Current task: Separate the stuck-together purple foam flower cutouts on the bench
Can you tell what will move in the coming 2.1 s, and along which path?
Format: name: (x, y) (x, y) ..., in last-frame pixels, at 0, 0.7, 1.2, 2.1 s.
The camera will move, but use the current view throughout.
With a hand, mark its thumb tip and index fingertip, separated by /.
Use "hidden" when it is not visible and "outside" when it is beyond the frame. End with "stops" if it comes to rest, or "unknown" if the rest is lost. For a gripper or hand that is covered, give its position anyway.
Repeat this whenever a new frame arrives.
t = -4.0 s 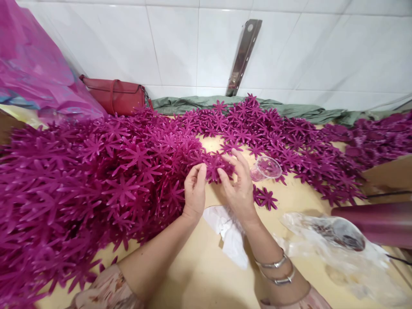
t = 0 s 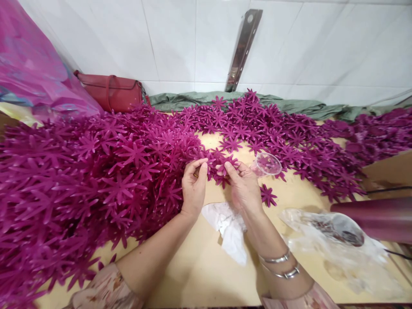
single purple foam flower cutout: (229, 166) (242, 164) (265, 195) (265, 195)
left hand: (206, 164)/(207, 161) (207, 164)/(204, 166) (211, 166)/(212, 163) (215, 167)/(206, 159)

